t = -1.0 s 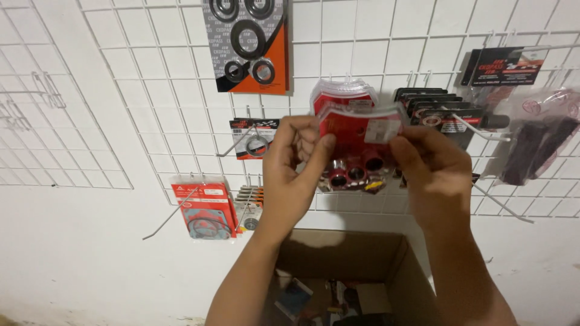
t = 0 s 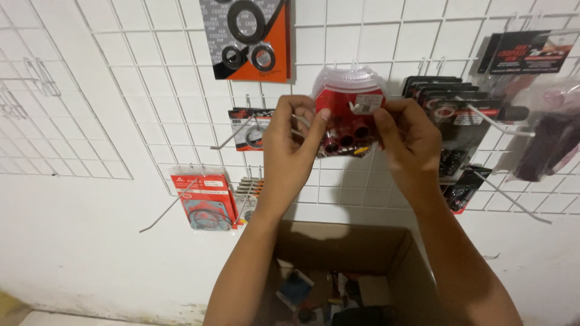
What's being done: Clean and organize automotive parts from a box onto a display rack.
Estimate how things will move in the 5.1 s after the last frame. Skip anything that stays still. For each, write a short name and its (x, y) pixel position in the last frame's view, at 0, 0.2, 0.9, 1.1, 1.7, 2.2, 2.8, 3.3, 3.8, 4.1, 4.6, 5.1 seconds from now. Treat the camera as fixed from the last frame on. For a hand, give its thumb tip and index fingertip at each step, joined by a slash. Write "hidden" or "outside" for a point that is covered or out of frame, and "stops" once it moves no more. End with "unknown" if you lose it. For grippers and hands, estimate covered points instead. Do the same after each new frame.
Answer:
red blister pack of rollers: (349, 122) (349, 121) (348, 146) stops
red blister pack of rollers: hidden hidden hidden hidden hidden (326, 296) (342, 269) (339, 289) (321, 249) (323, 252) (327, 257) (332, 263)
dark grey and yellow cloth: (361, 317) (361, 317) (361, 317) (361, 317) (360, 279) (351, 240) (349, 169) (341, 192) (335, 216) (333, 202) (334, 215) (337, 167)
left hand: (329, 111)/(315, 107) (329, 112)/(314, 106) (333, 287)/(328, 282) (327, 310)/(323, 309) outside (330, 280)/(338, 279) (341, 240)/(354, 228) (329, 255)/(342, 259) (311, 229)/(325, 204) (327, 234)/(345, 216) (318, 229)/(332, 209) (319, 238)/(334, 208)
right hand: (379, 109)/(373, 115) (381, 111)/(379, 109) outside outside (373, 317)/(365, 292) (362, 294)/(356, 271) (361, 270)/(351, 241) (358, 263)/(341, 240) (348, 275)/(325, 267) (344, 266)/(330, 249) (334, 279)/(317, 270) (370, 263)/(354, 245)

